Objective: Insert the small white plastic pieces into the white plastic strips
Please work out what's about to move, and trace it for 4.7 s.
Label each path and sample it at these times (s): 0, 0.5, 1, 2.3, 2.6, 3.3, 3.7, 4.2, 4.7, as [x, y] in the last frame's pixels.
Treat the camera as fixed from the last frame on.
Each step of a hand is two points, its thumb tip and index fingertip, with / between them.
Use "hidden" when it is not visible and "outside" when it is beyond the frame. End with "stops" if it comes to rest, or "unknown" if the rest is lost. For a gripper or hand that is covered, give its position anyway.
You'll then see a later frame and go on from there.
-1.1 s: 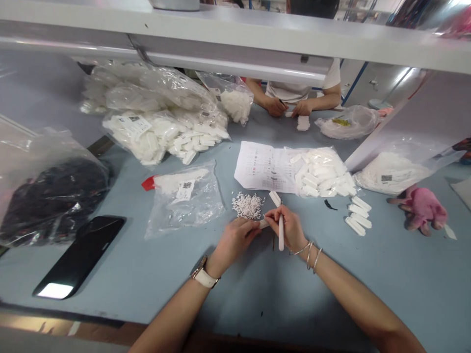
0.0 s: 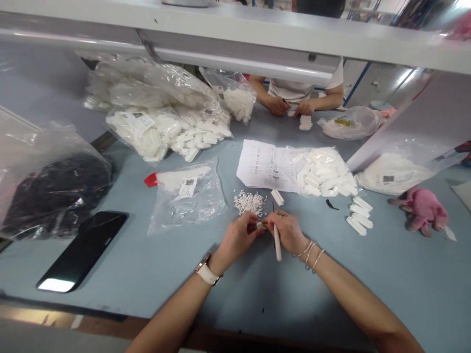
white slotted plastic strip: [260, 226] [263, 225] [264, 227] [261, 227] [261, 226] [248, 221] [249, 222] [258, 222] [257, 224]
white-handled pick tool: [277, 239] [282, 232] [279, 228] [282, 230] [280, 229] [273, 237] [270, 235] [282, 230] [280, 234]
left hand: [261, 229]/[257, 223] [259, 230]/[256, 223] [259, 231]/[256, 223] [258, 230]/[256, 223] [259, 229]/[256, 223] [244, 225]/[243, 217] [244, 226]/[243, 222] [253, 227]/[251, 225] [256, 227]/[254, 227]
right hand: [271, 224]/[270, 232] [272, 218]/[274, 226] [269, 215]/[274, 221] [265, 226]/[276, 224] [265, 225]/[275, 224] [265, 221]/[264, 229] [264, 220]/[263, 228] [267, 219]/[278, 222] [264, 222]/[275, 227]

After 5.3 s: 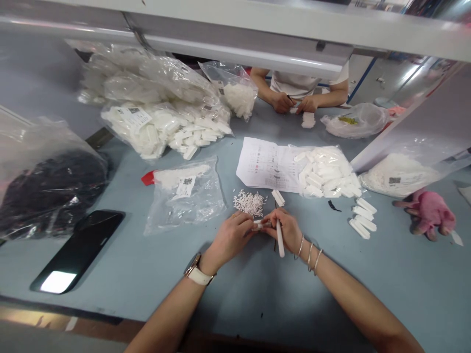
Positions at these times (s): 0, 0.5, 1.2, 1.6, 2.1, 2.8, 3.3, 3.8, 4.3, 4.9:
white-handled pick tool: [280, 235] [284, 233] [287, 233] [287, 232] [287, 230] [288, 235] [285, 241] [287, 236] [290, 229] [289, 227]

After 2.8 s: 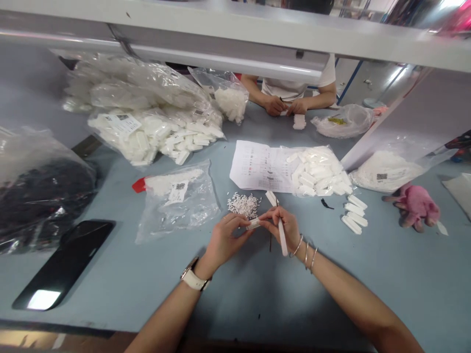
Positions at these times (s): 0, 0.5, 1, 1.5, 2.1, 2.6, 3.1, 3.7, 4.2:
white slotted plastic strip: [255, 224] [255, 225] [256, 227] [259, 228] [259, 226] [260, 226] [255, 234] stops
white-handled pick tool: [282, 234] [279, 241] [281, 235] [283, 229] [283, 226] [282, 229] [272, 235] [274, 229] [282, 230]
right hand: [260, 221]/[277, 225] [258, 223]/[273, 233] [258, 230]/[275, 229] [258, 229]/[274, 225] [258, 227]/[274, 223] [256, 227]/[272, 224] [264, 220]/[265, 228] [261, 219]/[267, 225] [262, 218]/[274, 223]

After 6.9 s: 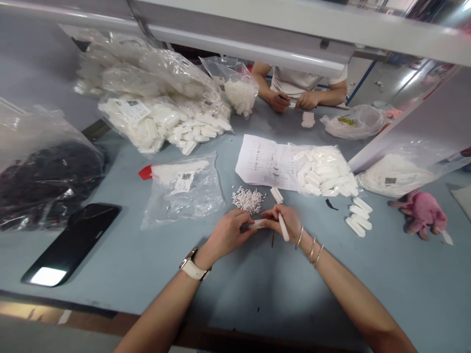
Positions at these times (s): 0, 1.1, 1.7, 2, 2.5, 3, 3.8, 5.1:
white-handled pick tool: [283, 226] [282, 230] [279, 228] [279, 229] [273, 229] [276, 226] [283, 229] [276, 227]
right hand: [262, 221]/[277, 220] [261, 220]/[277, 221] [262, 222]/[273, 221] [262, 224]/[273, 222] [267, 217]/[259, 216] [266, 213]/[273, 218] [265, 220]/[278, 221] [266, 212]/[270, 221]

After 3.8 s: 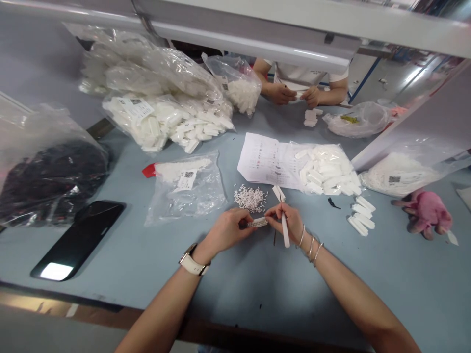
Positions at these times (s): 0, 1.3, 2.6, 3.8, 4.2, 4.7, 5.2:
white-handled pick tool: [285, 227] [278, 225] [278, 235] [277, 238] [275, 225] [279, 220] [283, 215]
right hand: [267, 218]/[280, 219] [268, 211]/[272, 219] [269, 220]/[272, 227] [269, 221]/[268, 230] [273, 213]/[261, 205] [276, 207]/[274, 211] [278, 205]/[281, 208]

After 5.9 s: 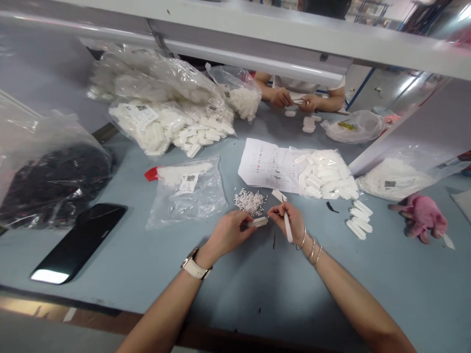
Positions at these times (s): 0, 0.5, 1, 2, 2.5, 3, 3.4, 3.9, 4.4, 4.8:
white-handled pick tool: [287, 225] [281, 234] [277, 237] [266, 249] [281, 226] [272, 221] [282, 233] [275, 237] [271, 250] [280, 234]
right hand: [270, 213]/[282, 216] [263, 221]/[275, 223] [260, 224]/[272, 227] [259, 231]/[257, 236] [272, 210]/[277, 218] [266, 209]/[268, 212] [263, 222]/[276, 223] [259, 224]/[270, 230] [260, 231]/[260, 237] [269, 216]/[269, 226]

